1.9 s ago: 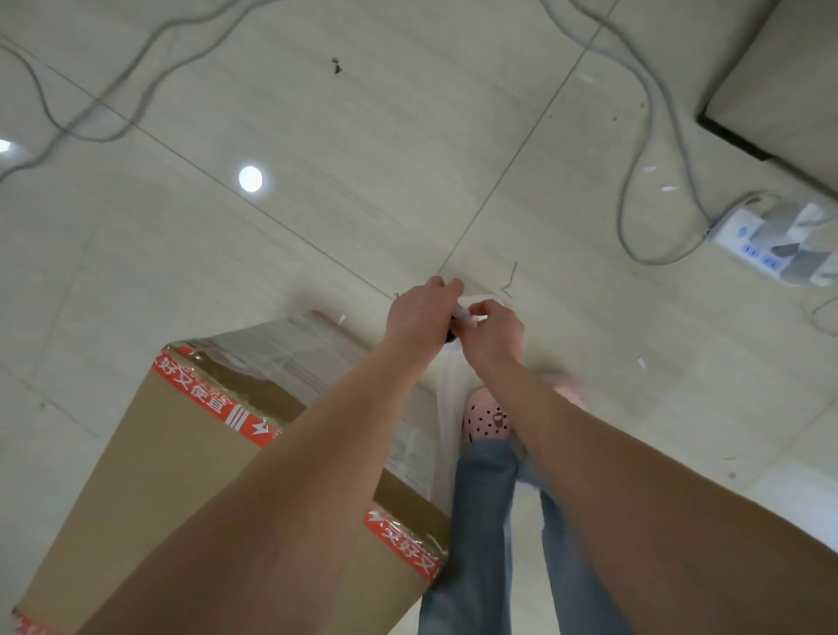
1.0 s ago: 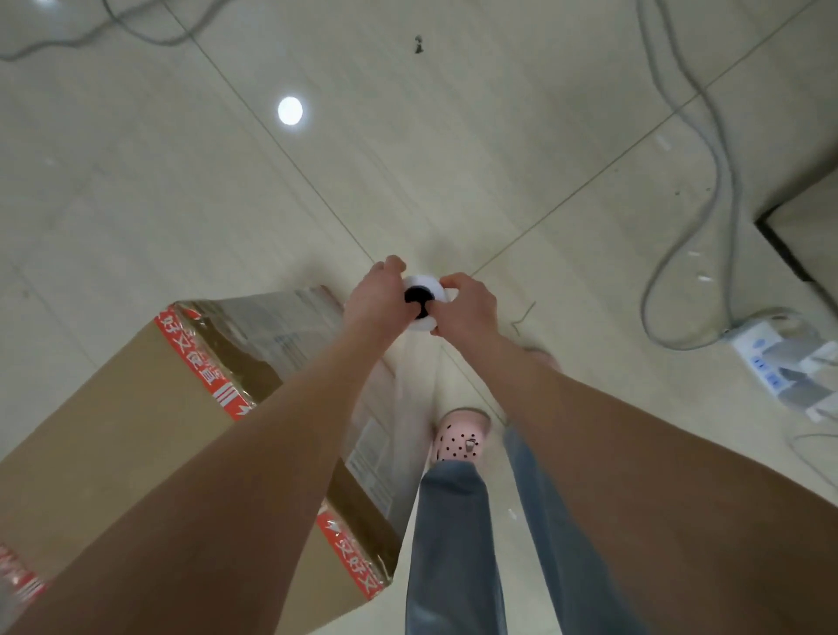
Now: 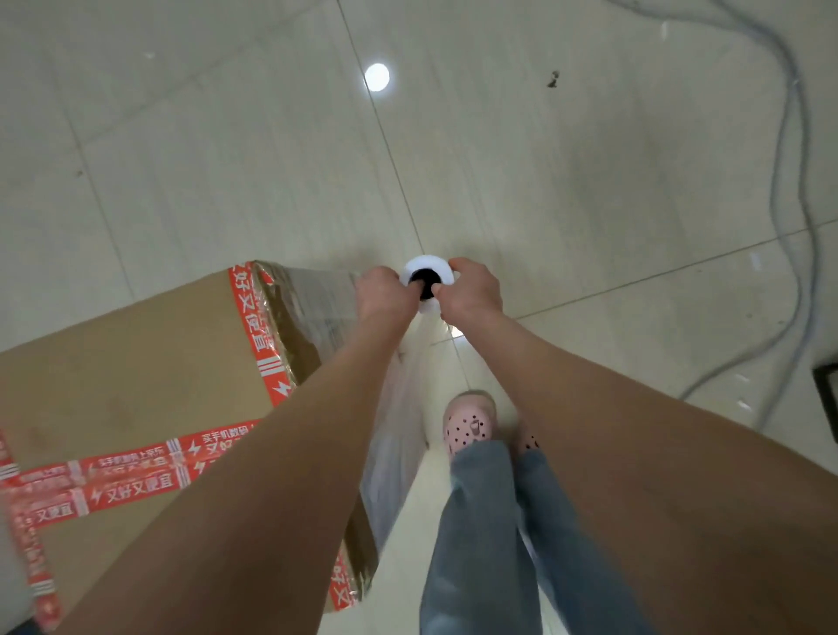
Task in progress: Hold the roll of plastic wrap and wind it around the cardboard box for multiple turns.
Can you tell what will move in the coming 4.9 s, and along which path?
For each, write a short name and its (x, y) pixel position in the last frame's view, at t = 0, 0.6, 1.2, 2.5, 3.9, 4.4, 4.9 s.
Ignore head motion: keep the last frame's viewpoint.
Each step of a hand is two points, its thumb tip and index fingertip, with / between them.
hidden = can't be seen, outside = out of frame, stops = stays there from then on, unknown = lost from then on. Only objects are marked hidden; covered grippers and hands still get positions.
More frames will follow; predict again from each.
roll of plastic wrap: (427, 283) (426, 266) (381, 231) (292, 180) (237, 104) (213, 76) (186, 47)
sheet of clear plastic wrap: (403, 393) (414, 373) (378, 340) (311, 261) (276, 202) (240, 155) (219, 130)
left hand: (417, 281)/(406, 294) (405, 244)/(406, 236) (370, 225)/(379, 189) (274, 174)/(277, 161) (225, 103)/(221, 116) (194, 82)/(199, 86) (168, 45)/(170, 37)
right hand: (436, 285)/(441, 274) (440, 248)/(458, 244) (383, 229)/(401, 215) (289, 175)/(304, 170) (234, 92)/(245, 97) (206, 57)/(222, 46) (186, 42)/(216, 32)

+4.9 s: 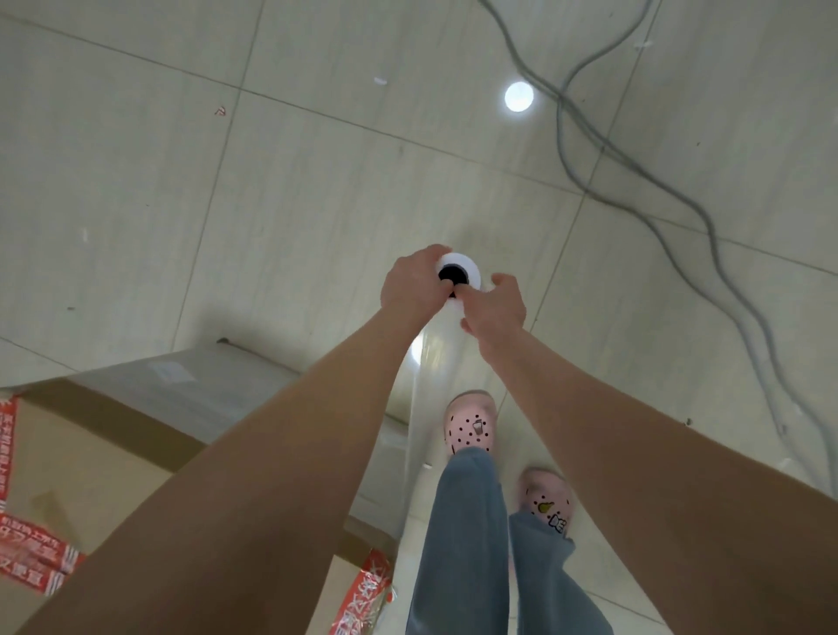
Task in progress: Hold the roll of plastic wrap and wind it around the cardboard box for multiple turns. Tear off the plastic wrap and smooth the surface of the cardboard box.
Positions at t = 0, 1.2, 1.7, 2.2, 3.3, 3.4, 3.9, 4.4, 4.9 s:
roll of plastic wrap: (454, 279) (502, 298) (519, 332) (523, 332) (535, 329) (537, 330) stops
sheet of clear plastic wrap: (429, 386) (449, 483) (437, 474) (422, 492) (422, 485) (419, 484) (427, 487) (423, 467) (415, 483)
left hand: (444, 279)/(446, 251) (477, 355)/(442, 308) (486, 346)/(444, 303) (489, 328)/(463, 304) (486, 325)/(470, 309) (501, 320)/(469, 294) (484, 313)/(491, 323) (463, 321)/(475, 328) (477, 333)/(482, 341)
right hand: (460, 286)/(487, 272) (510, 330)/(505, 249) (497, 350)/(461, 293) (490, 342)/(455, 316) (498, 320)/(477, 302) (497, 314)/(484, 305) (491, 318)/(487, 313) (497, 335)/(497, 332) (485, 346)/(470, 327)

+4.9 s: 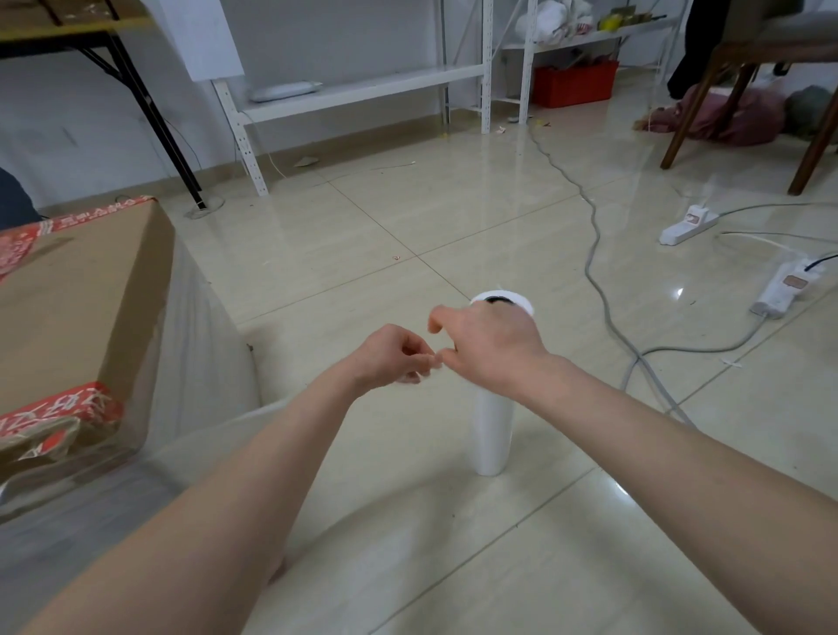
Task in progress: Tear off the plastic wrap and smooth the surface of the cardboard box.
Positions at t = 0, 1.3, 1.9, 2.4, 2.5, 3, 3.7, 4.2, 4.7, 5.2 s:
roll of plastic wrap: (495, 393) (497, 376) stops
sheet of clear plastic wrap: (236, 439) (263, 443) (245, 444) (270, 444) (267, 445) (243, 456) (223, 451) (243, 463) (223, 461) (234, 469)
left hand: (437, 361)/(436, 369) (443, 362)/(442, 373) (427, 376)/(434, 389) (455, 396)/(446, 393) (442, 384)/(443, 393) (403, 378)/(413, 396) (414, 386)/(413, 375) (474, 422)/(467, 406) (469, 426)/(458, 384) (459, 402)/(451, 413)
right hand: (435, 343)/(434, 318) (467, 365)/(466, 384) (460, 379)/(458, 385) (463, 378)/(458, 390) (465, 377)/(460, 392) (467, 387)/(459, 400) (471, 406)/(477, 417) (479, 410)/(471, 418) (472, 403)/(464, 410) (476, 393)/(472, 412)

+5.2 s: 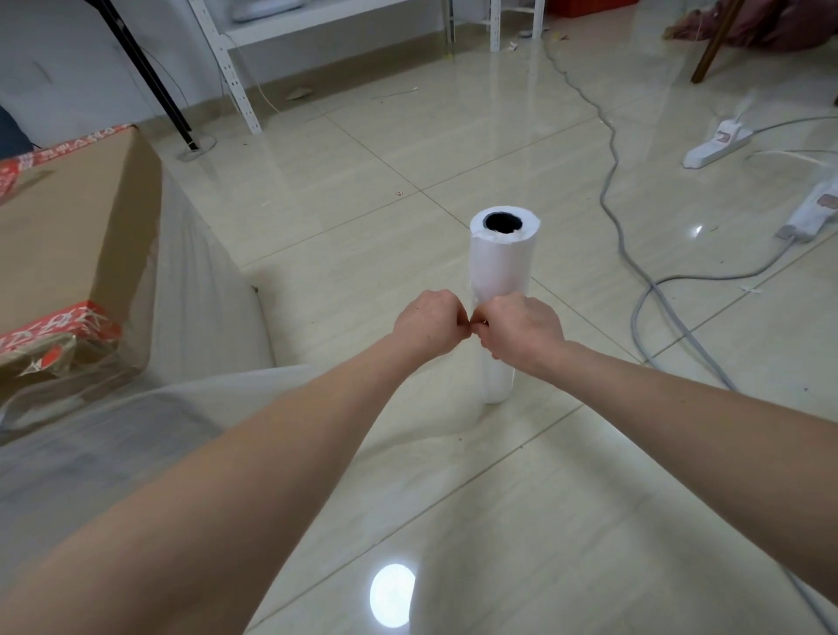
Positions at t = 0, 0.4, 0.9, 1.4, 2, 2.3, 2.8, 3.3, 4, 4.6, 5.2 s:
sheet of clear plastic wrap: (242, 393) (244, 382) (241, 379) (271, 396) (270, 403) (292, 396) (267, 402) (244, 415) (281, 414) (263, 417) (244, 414)
left hand: (464, 327)/(456, 339) (459, 330)/(465, 336) (419, 328)/(418, 334) (472, 354)/(461, 329) (451, 352)/(445, 356) (481, 366)/(464, 320) (455, 349)/(450, 351) (419, 359)/(422, 360) (468, 360)/(460, 351) (449, 372)/(449, 375) (442, 372)/(434, 326)
right hand: (482, 318)/(478, 336) (484, 315)/(490, 338) (487, 326)/(481, 334) (485, 332)/(479, 323) (472, 343)/(460, 342) (467, 334)/(467, 337) (466, 336)/(471, 350) (468, 350)/(453, 332) (467, 351)/(465, 358) stops

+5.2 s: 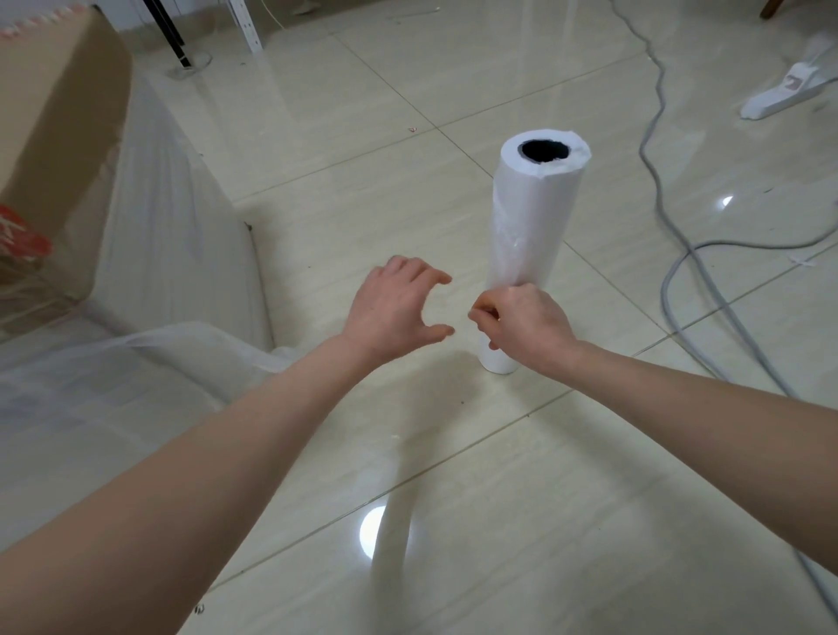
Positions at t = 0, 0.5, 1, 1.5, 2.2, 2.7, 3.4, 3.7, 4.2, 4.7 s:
sheet of clear plastic wrap: (223, 360) (256, 365) (263, 357) (248, 357) (260, 358) (252, 357) (246, 362) (266, 363) (265, 350) (248, 338)
left hand: (450, 328)/(445, 275) (469, 305)/(465, 309) (471, 312)/(465, 318) (434, 311)/(427, 315) (469, 338)/(460, 328) (422, 326)/(422, 334) (427, 344)/(422, 346) (465, 367)/(473, 320) (424, 341)/(431, 349) (387, 345)/(389, 352)
right hand: (475, 304)/(474, 317) (481, 304)/(478, 320) (484, 304)/(483, 323) (490, 314)/(485, 323) (475, 316)/(470, 326) (490, 321)/(483, 331) (470, 338)/(471, 350) (468, 334)/(470, 342) (484, 341)/(484, 358) (487, 357)/(484, 352)

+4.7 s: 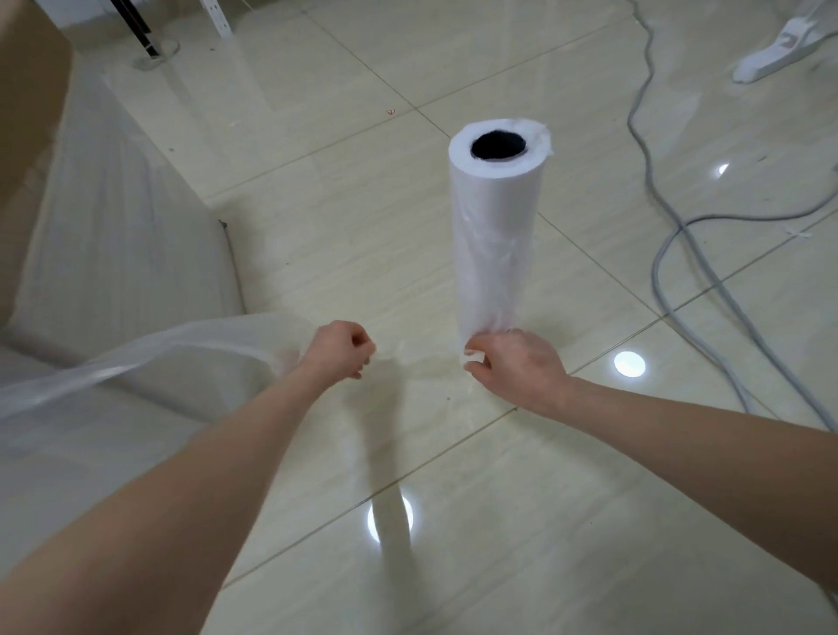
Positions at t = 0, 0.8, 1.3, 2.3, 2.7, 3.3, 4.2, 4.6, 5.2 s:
roll of plastic wrap: (494, 242) (492, 242) (482, 261) (499, 298) (433, 252) (378, 189) (384, 173) stops
sheet of clear plastic wrap: (216, 347) (205, 380) (192, 382) (18, 321) hidden hidden (152, 323) (201, 387) (228, 385)
left hand: (366, 344)/(369, 352) (375, 329)/(387, 341) (412, 289)/(404, 251) (461, 141)/(474, 148) (373, 55)/(387, 73) (317, 32)/(324, 50) (271, 330)/(266, 313) (276, 399)/(282, 383) (197, 408)/(199, 420)
right hand: (469, 353)/(467, 347) (456, 353)/(452, 372) (498, 326)/(504, 339) (496, 140)/(490, 163) (422, 57)/(412, 77) (338, 25)/(346, 45) (275, 282)/(262, 272) (246, 345)/(229, 352) (252, 333)/(247, 334)

